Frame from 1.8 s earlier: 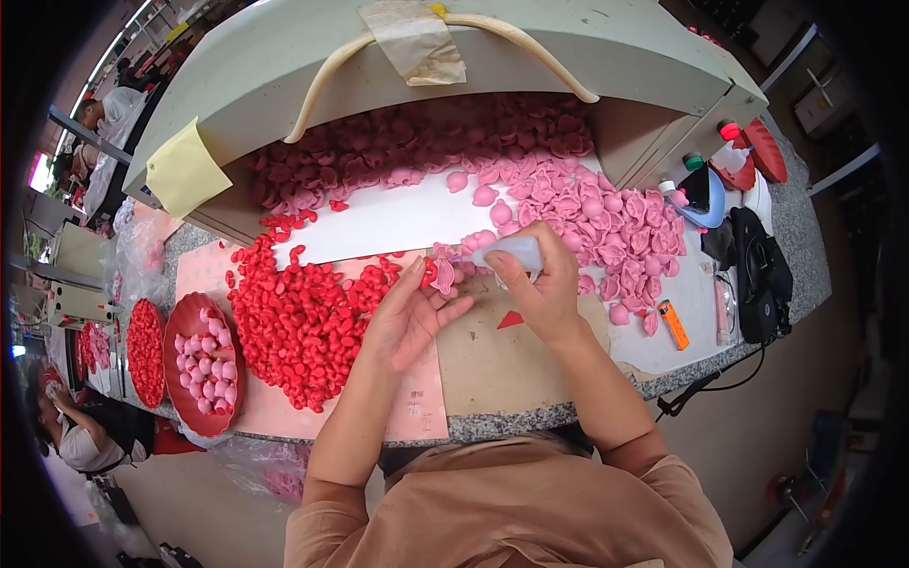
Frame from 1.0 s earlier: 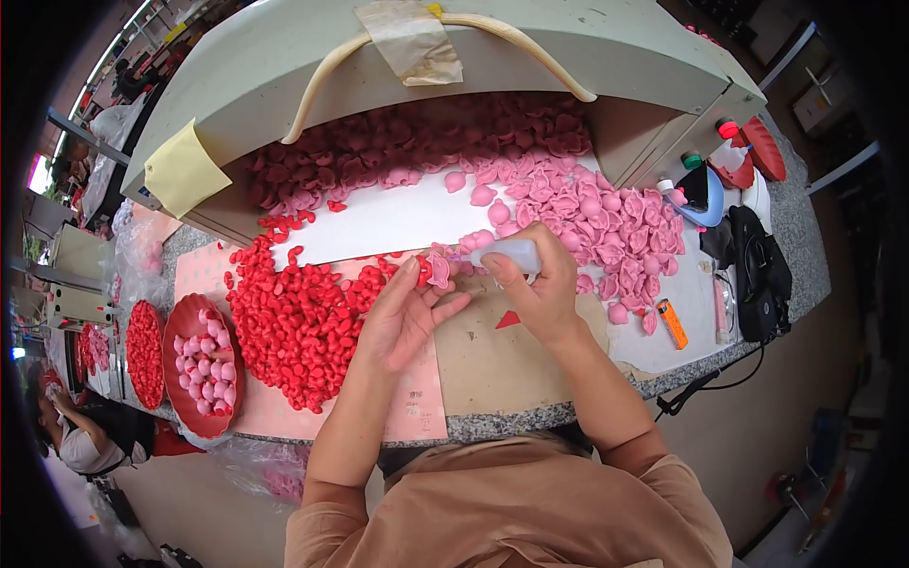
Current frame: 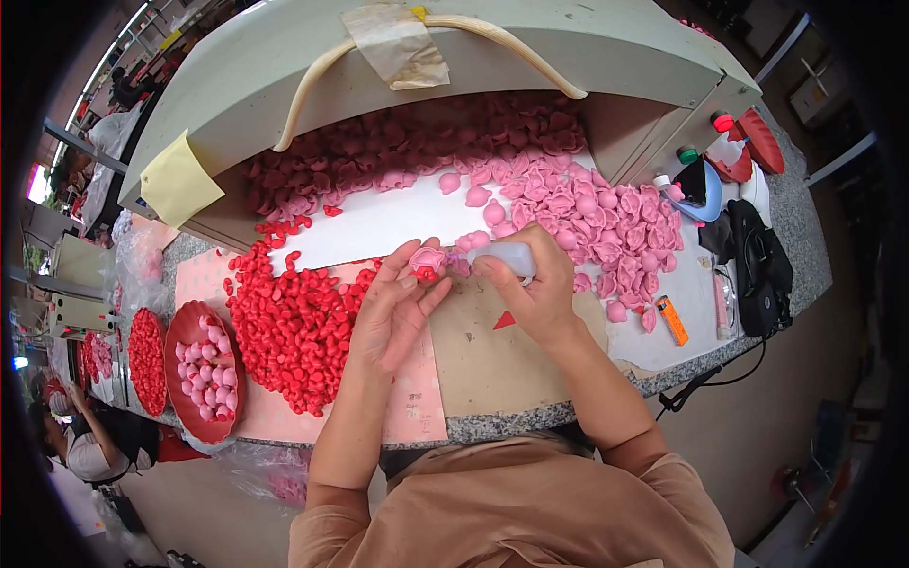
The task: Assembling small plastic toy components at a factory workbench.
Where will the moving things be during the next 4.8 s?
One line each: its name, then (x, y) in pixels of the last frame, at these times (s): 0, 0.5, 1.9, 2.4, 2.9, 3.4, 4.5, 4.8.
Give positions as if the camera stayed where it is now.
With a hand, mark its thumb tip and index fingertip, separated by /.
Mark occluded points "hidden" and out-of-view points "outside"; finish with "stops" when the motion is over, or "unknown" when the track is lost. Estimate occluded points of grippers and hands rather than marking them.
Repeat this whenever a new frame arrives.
translucent glue bottle: (503, 260) (509, 256) (499, 264) (500, 259) (499, 262) (521, 238) (501, 266) (460, 320)
pink toy shell with red feet: (428, 264) (425, 261) (423, 261) (420, 257) (422, 256) (420, 255) (370, 245) (371, 243)
left hand: (414, 277)/(417, 242) (411, 276)/(415, 241) (412, 275)/(413, 238) (408, 271)/(412, 235) (410, 271)/(414, 235) (406, 270)/(413, 235) (338, 252)/(369, 225) (339, 250)/(369, 225)
right hand: (481, 263)/(500, 253) (486, 258)/(504, 250) (477, 267)/(494, 257) (481, 262)/(498, 255) (478, 268)/(496, 259) (509, 241)/(522, 236) (490, 275)/(489, 256) (448, 329)/(445, 317)

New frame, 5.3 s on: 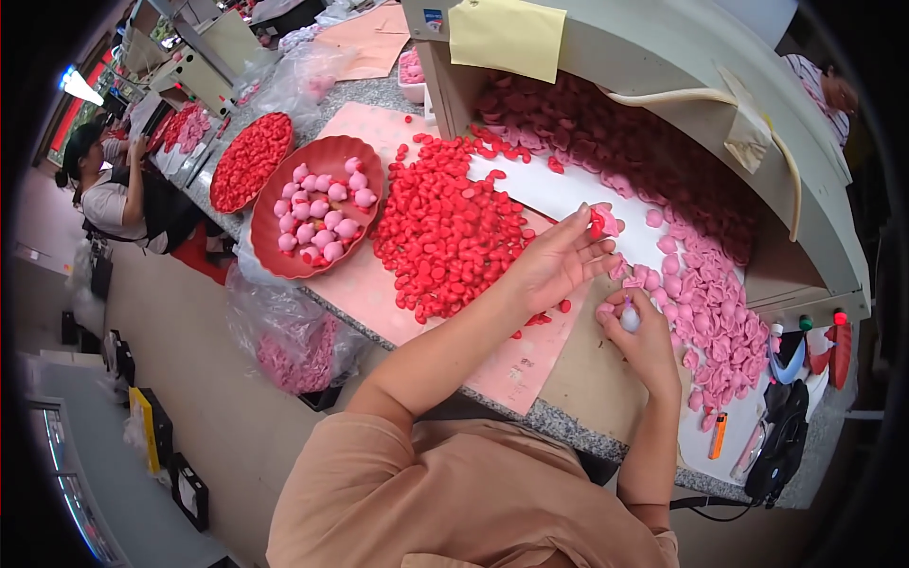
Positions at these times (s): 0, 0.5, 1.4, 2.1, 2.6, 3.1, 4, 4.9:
translucent glue bottle: (629, 317) (624, 334) (667, 320) (670, 319) (661, 322) (655, 328) (651, 311) (598, 251)
pink toy shell with red feet: (602, 223) (596, 220) (621, 277) (628, 284) (628, 289) (627, 294) (613, 276) (569, 215)
pink toy half shell: (605, 311) (598, 331) (640, 283) (638, 284) (636, 294) (631, 297) (618, 275) (575, 213)
left hand: (580, 207)/(600, 213) (578, 211)/(597, 210) (615, 267)/(628, 258) (618, 280)/(632, 264) (620, 303)/(634, 276) (612, 305)/(623, 288) (595, 269)/(610, 255) (555, 213)/(569, 201)
right hand: (606, 319)/(612, 311) (603, 340)/(605, 321) (634, 303)/(651, 274) (635, 302)/(649, 274) (627, 312)/(644, 282) (621, 315)/(642, 286) (618, 292)/(626, 268) (589, 228)/(587, 208)

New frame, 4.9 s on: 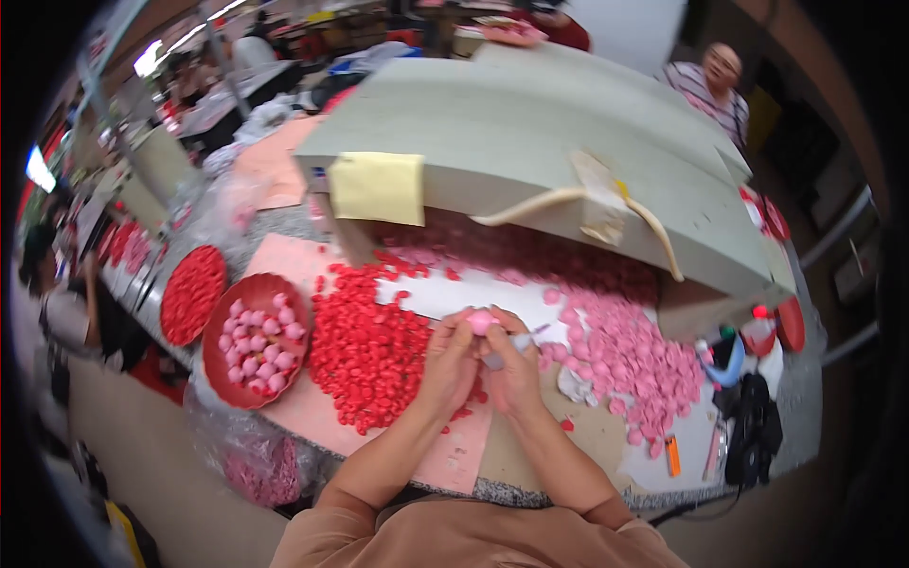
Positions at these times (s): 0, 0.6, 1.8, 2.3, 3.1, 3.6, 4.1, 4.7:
translucent glue bottle: (508, 348) (519, 353) (549, 350) (554, 367) (552, 375) (552, 382) (552, 383) (549, 371)
pink toy shell with red feet: (477, 324) (505, 319) (521, 329) (516, 347) (516, 348) (517, 353) (518, 354) (519, 345)
pink toy half shell: (481, 321) (509, 316) (524, 325) (524, 349) (524, 351) (524, 357) (526, 357) (529, 349)
left hand: (463, 325)/(475, 311) (489, 319)/(501, 306) (506, 323)/(509, 302) (513, 358)/(513, 336) (511, 365)/(511, 337) (512, 368)/(513, 343) (514, 367)/(514, 345) (515, 358)/(491, 307)
right hand: (496, 331)/(493, 313) (521, 322)/(516, 305) (519, 335)/(525, 316) (520, 365)/(528, 330) (522, 369)/(529, 333) (519, 373)/(529, 340) (519, 373)/(528, 342) (528, 357)/(526, 330)

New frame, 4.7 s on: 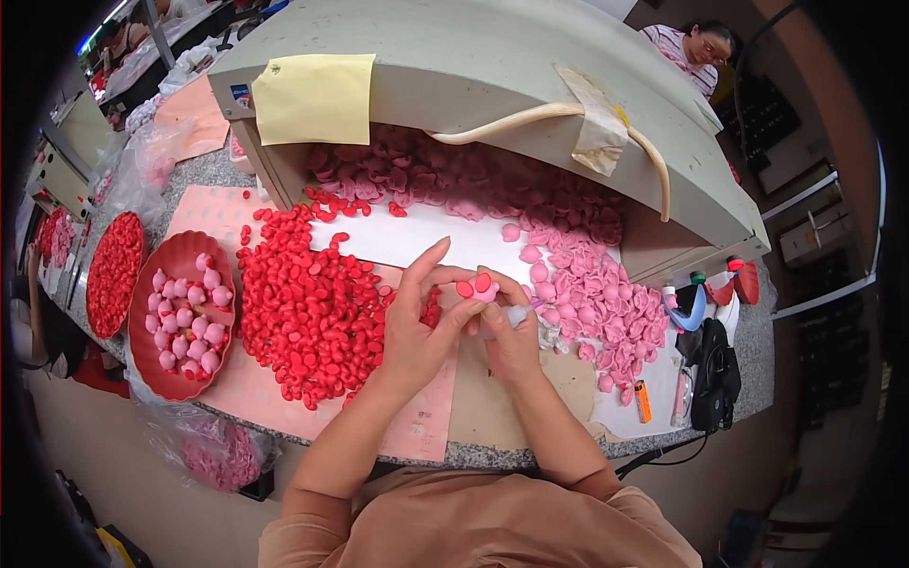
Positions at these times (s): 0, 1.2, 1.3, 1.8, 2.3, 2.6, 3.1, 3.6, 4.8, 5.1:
left hand: (472, 304)/(439, 245) (477, 317)/(457, 275) (476, 319)/(459, 277) (461, 298)/(459, 261) (457, 291)/(461, 275) stops

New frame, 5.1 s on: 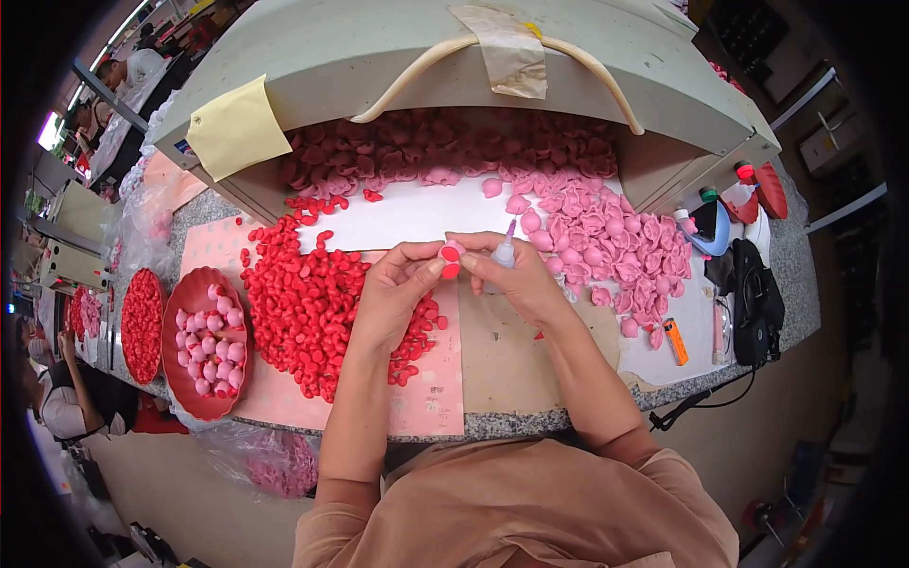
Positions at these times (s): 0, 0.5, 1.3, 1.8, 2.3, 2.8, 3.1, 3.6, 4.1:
translucent glue bottle: (501, 257) (502, 256) (503, 256) (499, 267) (500, 270) (487, 269) (490, 283) (511, 302) (507, 294)
left hand: (438, 264)/(440, 248) (437, 261)/(440, 247) (430, 253)/(433, 225) (428, 267)/(430, 239) (428, 274)/(432, 246) (423, 268)/(432, 247) (462, 258)/(460, 229) (210, 338)/(201, 330) (423, 185)/(420, 159)

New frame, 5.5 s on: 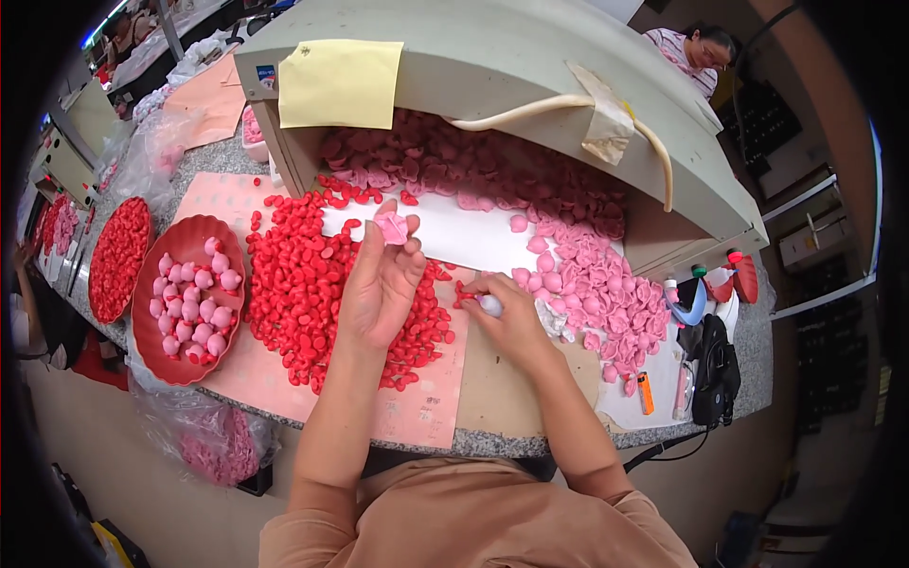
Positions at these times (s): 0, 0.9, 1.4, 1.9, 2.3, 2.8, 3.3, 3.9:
translucent glue bottle: (489, 304) (522, 302) (523, 302) (519, 304) (527, 310) (529, 306) (519, 313) (517, 309)
pink toy half shell: (391, 227) (481, 286) (473, 286) (485, 291) (487, 293) (489, 296) stops
red plastic toy foot: (463, 294) (492, 284) (490, 291) (490, 291) (511, 294) (510, 290) (497, 301) (495, 298)
left hand: (367, 228)/(394, 202) (475, 290)/(481, 284) (469, 278)/(477, 271) (484, 287)/(490, 276) (494, 293)/(509, 287) (494, 295)/(513, 285) (488, 293)/(504, 282) (482, 292)/(498, 287)
right hand: (468, 306)/(468, 292) (497, 294)/(496, 278) (498, 296)/(488, 281) (493, 300)/(482, 291) (506, 298)/(495, 297) (503, 297)/(495, 296) (496, 309)/(488, 302) (492, 306)/(480, 295)

